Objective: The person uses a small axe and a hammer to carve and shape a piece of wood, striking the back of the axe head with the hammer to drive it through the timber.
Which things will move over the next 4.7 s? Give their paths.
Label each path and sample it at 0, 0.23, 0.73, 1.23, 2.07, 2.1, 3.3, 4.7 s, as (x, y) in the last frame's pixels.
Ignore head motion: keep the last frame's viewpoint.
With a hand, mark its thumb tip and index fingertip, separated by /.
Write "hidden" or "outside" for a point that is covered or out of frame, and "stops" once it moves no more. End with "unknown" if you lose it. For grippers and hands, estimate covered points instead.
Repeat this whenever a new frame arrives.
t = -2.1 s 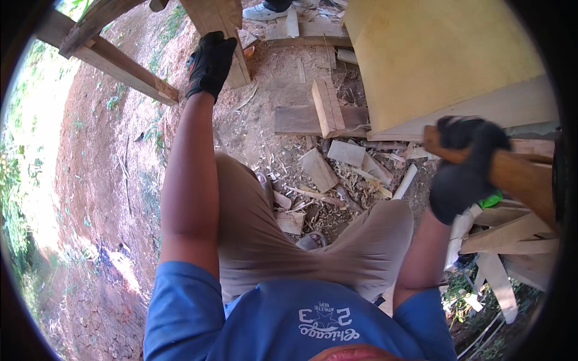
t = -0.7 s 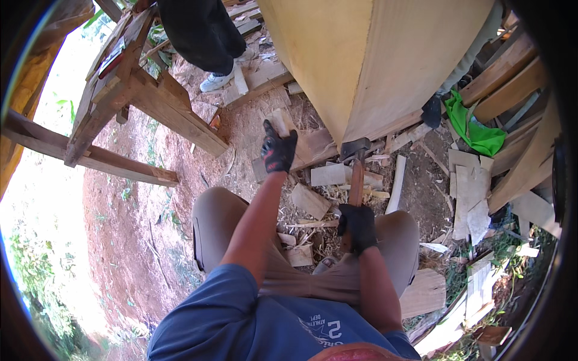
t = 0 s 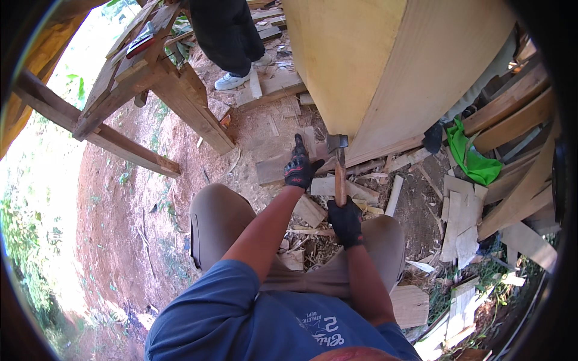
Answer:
small axe with wooden handle: (340, 176) (334, 175) (323, 178) (325, 181) (385, 160) (395, 165) (328, 177) (365, 179)
left hand: (323, 162)/(296, 134) (317, 162)/(290, 143) (332, 187)/(323, 185) (331, 190)/(327, 192) (377, 171)/(363, 154) (380, 175)/(365, 156) (331, 185)/(327, 185) (327, 161)/(305, 152)
right hand: (331, 201)/(335, 206) (324, 199)/(331, 202) (316, 214)/(320, 211) (317, 188)/(320, 186) (336, 186)/(340, 173) (339, 187)/(343, 171) (320, 212)/(323, 210) (346, 224)/(354, 229)

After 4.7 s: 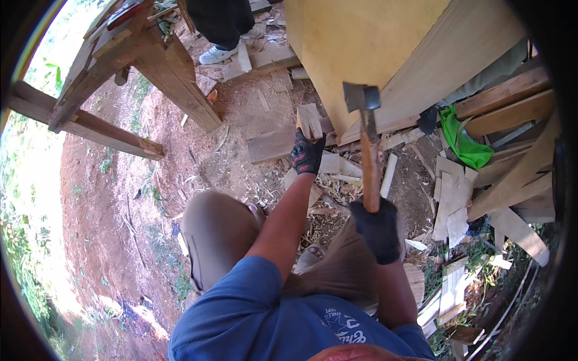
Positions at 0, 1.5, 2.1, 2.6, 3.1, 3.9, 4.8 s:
small axe with wooden handle: (370, 158) (495, 247) (335, 166) (337, 172) (510, 246) (341, 165) (477, 197)
short partly split wood block: (310, 122) (300, 143) stops
left hand: (323, 137)/(299, 128) (155, 225)/(151, 223) (160, 233)/(156, 232) (176, 222)/(172, 219) (173, 222)/(174, 228) (173, 230)/(174, 230) (175, 231)/(175, 231)
right hand: (353, 205)/(359, 210) (472, 198)/(455, 213) (329, 192)/(335, 200) (329, 200)/(333, 208) (514, 220)/(503, 224) (335, 193)/(340, 199) (403, 171)/(403, 171)

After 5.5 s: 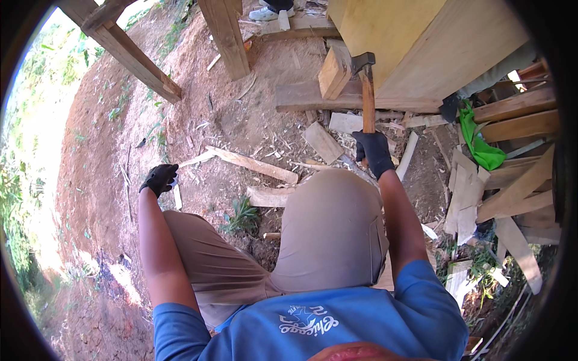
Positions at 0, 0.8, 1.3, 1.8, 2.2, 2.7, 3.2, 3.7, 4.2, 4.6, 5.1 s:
small axe with wooden handle: (368, 104) (388, 89) (365, 108) (354, 115) (349, 102) (357, 107) (356, 187) (351, 190) (353, 192) (369, 151) (363, 104)
left hand: (177, 164)/(177, 168) (181, 163)/(180, 165) (182, 167)/(180, 171) (189, 163)/(187, 166) (187, 168)/(186, 171) (192, 131)/(193, 133) (332, 73)/(294, 61) (344, 81)/(316, 53) (346, 91)/(316, 62) (231, 150)/(215, 141) (227, 168)/(215, 160)
right hand: (357, 132)/(360, 140) (372, 112)/(371, 119) (348, 133)/(352, 141) (344, 143)/(349, 150) (339, 127)/(344, 136) (350, 136)/(352, 149) (348, 214)/(352, 218) (342, 213)/(343, 217) (343, 212)/(348, 215) (360, 178)/(364, 181) (355, 130)/(361, 135)

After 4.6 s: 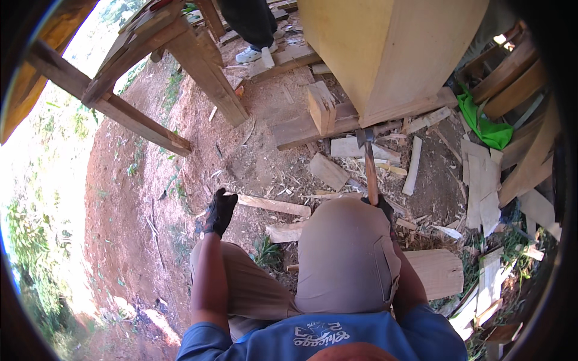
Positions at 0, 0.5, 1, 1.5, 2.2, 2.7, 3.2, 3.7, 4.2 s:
small axe with wooden handle: (371, 171) (355, 127) (361, 119) (451, 93) (347, 134) (366, 119) (515, 37) (366, 152) (357, 139)
left hand: (242, 197)/(227, 190) (242, 213)/(231, 207) (241, 215)/(230, 207) (237, 219)/(227, 212) (235, 221)/(225, 213) (237, 218)/(227, 212) (233, 221)/(224, 213) stops
right hand: (367, 200)/(372, 201) (352, 155)/(360, 157) (352, 144)/(358, 148) (392, 106)/(390, 110) (342, 162)/(345, 169) (353, 149)/(358, 161) (467, 4)/outside (358, 176)/(362, 186) (359, 165)/(366, 166)

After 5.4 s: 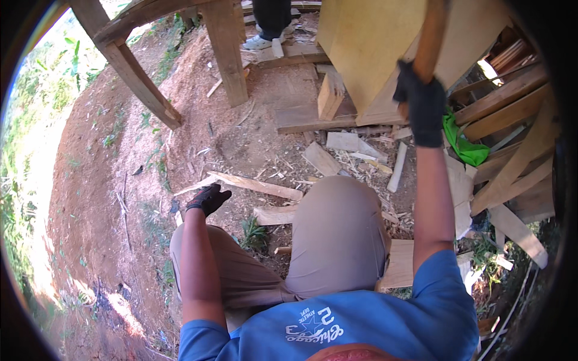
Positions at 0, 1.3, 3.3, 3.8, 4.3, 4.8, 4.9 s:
small axe with wooden handle: (431, 41) (367, 115) (511, 93) (356, 132) (369, 116) (492, 83) (518, 78)
right hand: (400, 64)/(404, 82) (364, 138)/(368, 144) (429, 83)/(424, 88) (343, 153)/(346, 160) (356, 139)/(360, 148) unknown

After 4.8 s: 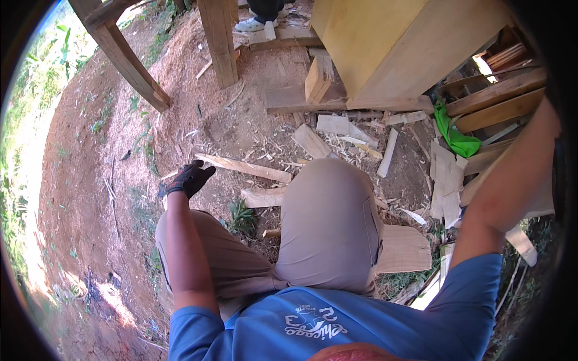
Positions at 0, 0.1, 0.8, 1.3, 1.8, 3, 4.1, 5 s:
small axe with wooden handle: (484, 71) (511, 69) (354, 144) (353, 170) (350, 170) hidden (356, 165) (366, 184)
short partly split wood block: (319, 78) (319, 78) (319, 78) (319, 78) (319, 78) (303, 76) (300, 94) (295, 94)
left hand: (214, 170)/(201, 164) (214, 173)/(202, 164) (215, 181)/(202, 174) (226, 177)/(212, 170) (206, 189)/(188, 188) (216, 181)/(202, 194) (224, 184)/(210, 178) (315, 81)/(296, 62)

